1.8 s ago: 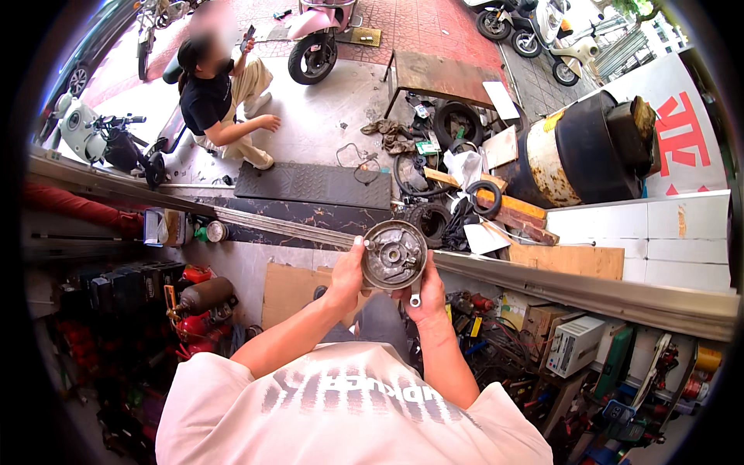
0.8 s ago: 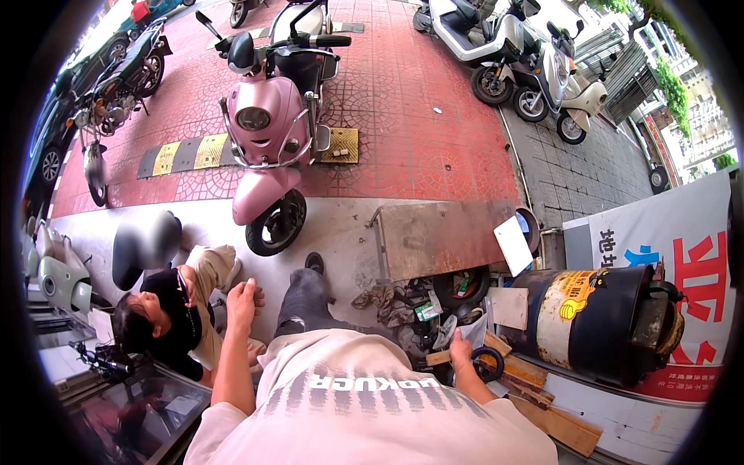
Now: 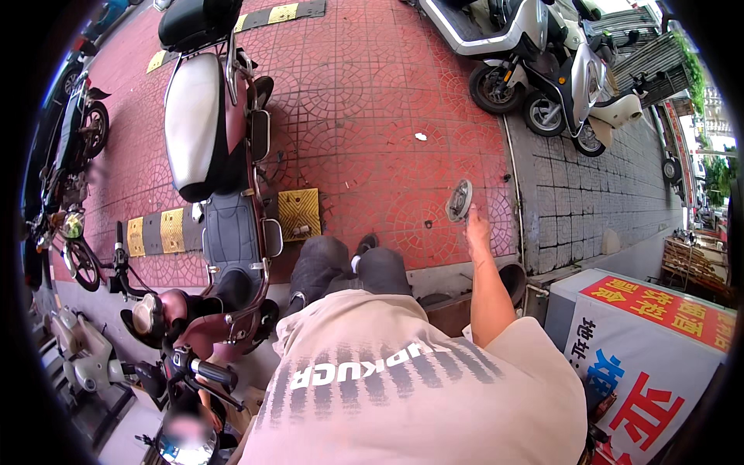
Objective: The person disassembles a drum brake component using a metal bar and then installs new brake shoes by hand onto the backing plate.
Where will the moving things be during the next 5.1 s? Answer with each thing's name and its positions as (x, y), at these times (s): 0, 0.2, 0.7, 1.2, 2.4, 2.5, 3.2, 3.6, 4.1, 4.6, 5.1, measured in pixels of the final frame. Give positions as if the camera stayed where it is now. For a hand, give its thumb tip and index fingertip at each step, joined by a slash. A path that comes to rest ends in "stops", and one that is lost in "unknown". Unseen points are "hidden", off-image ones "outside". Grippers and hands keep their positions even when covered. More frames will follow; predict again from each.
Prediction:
round metal brake backing plate: (460, 200) (471, 124) (456, 43) outside (196, 6) (190, 13) (174, 71) (204, 76) (236, 93) (237, 93) (233, 87)
left hand: (275, 348)/(279, 353) (293, 315)/(292, 320) (269, 87)/(278, 95) outside (199, 13)/(200, 8) (194, 20)/(194, 15) (185, 66)/(182, 67) (212, 69)/(212, 66) (241, 84)/(241, 82) stops
right hand: (477, 211)/(469, 229) (487, 123)/(479, 140) (470, 34)/(465, 46) outside outside (180, 4)/(189, 2) (164, 61)/(167, 67) (191, 73)/(195, 74) (225, 90)/(228, 94) (230, 111)/(231, 117) (228, 108)/(229, 112)

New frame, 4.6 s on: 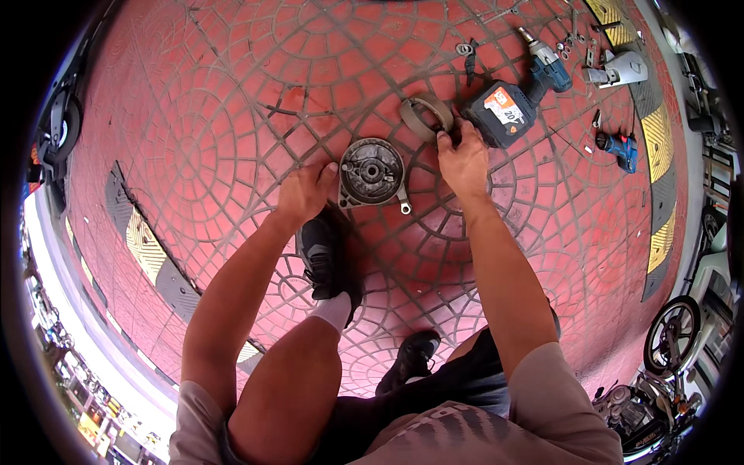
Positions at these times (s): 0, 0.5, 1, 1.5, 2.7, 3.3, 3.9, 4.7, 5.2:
round metal brake backing plate: (372, 171) (371, 173) (367, 183) (367, 183) (367, 183) (363, 181) (347, 218) (352, 206) (353, 210)
pair of curved brake shoes: (425, 116) (426, 129) (384, 162) (364, 201) (366, 174) (366, 173) (344, 210) (345, 214) (355, 198)
left hand: (332, 165)/(327, 170) (347, 146)/(346, 148) (348, 150)/(360, 144) (336, 195)/(346, 183) (341, 173)/(344, 167) (336, 177)/(347, 158) (314, 211)/(324, 192) (319, 213)/(326, 200) (320, 197)/(320, 191)
right hand: (445, 132)/(457, 121) (445, 138)/(455, 126) (406, 173)/(414, 154) (383, 202)/(388, 184) (382, 183)/(388, 162) (382, 182)/(391, 151) (358, 220)/(370, 183) (360, 222)/(372, 179) (360, 214)/(375, 175)

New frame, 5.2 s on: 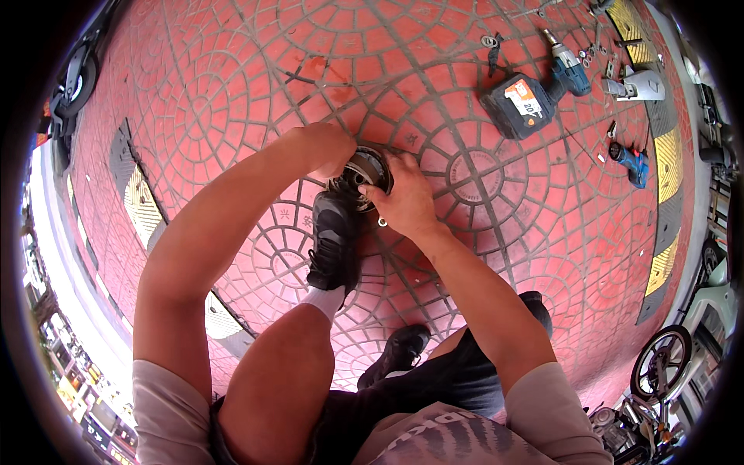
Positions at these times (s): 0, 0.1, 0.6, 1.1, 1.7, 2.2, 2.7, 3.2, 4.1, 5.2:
round metal brake backing plate: (363, 177) (364, 176) (363, 178) (361, 177) (358, 177) (357, 177) (359, 176) (358, 176) (360, 178) (448, 149)
pair of curved brake shoes: (364, 172) (366, 172) (365, 173) (362, 172) (359, 172) (358, 172) (358, 173) (358, 173) (359, 175) (443, 144)
left hand: (328, 168)/(329, 163) (328, 167)/(327, 163) (332, 171)/(326, 162) (339, 173)/(327, 162) (341, 179)/(325, 180) (336, 180)/(329, 175) (338, 157)/(329, 169) (339, 159)/(330, 172) (331, 173)/(331, 172) (401, 113)/(434, 138)
right hand: (367, 189)/(387, 152) (367, 188)/(386, 152) (367, 179)/(382, 157) (366, 176)/(378, 155) (367, 194)/(387, 150) (369, 190)/(386, 149) (360, 209)/(390, 148) (361, 207)/(390, 146) (359, 211)/(389, 148) (504, 160)/(459, 169)

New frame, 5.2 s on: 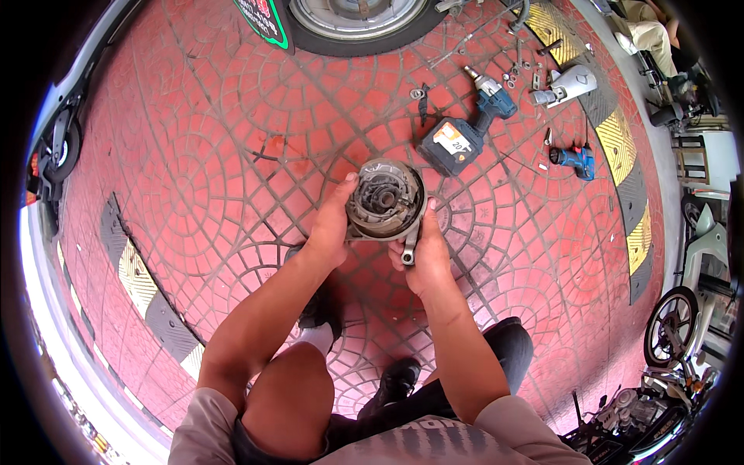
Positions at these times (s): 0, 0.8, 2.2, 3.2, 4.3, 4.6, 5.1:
round metal brake backing plate: (386, 201) (418, 238) (354, 20) hidden hidden hidden hidden
pair of curved brake shoes: (385, 196) (415, 226) outside hidden hidden hidden hidden
left hand: (347, 178)/(377, 193) (345, 202)/(338, 217) (220, 37)/(237, 40) unknown
right hand: (438, 198)/(401, 215) (441, 239)/(424, 254) (314, 42)/(331, 41) unknown

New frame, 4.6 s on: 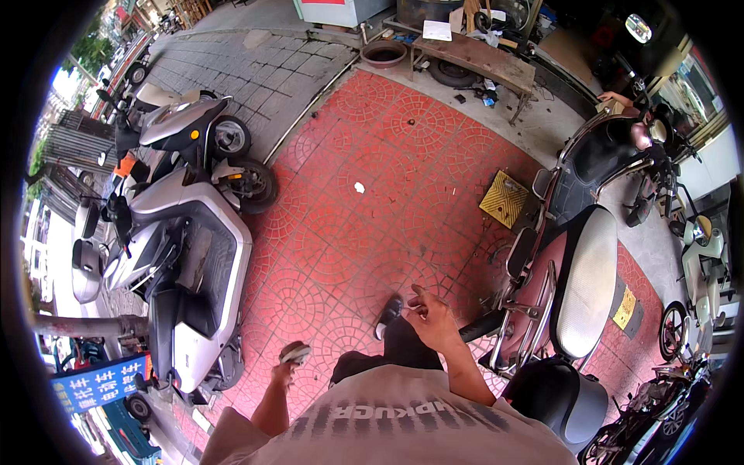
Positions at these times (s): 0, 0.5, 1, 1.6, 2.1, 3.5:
round metal brake backing plate: (295, 355) (303, 177) (332, 43) (341, 38) (349, 35) (356, 24)
pair of curved brake shoes: (292, 348) (300, 171) (330, 40) hidden hidden hidden
left hand: (298, 370)/(292, 367) (324, 246)/(324, 251) (333, 47)/(328, 50) (357, 32)/(357, 42) (346, 29)/(347, 40) (354, 22)/(355, 25)
right hand: (408, 314)/(417, 289) (438, 123)/(446, 112) outside outside outside outside

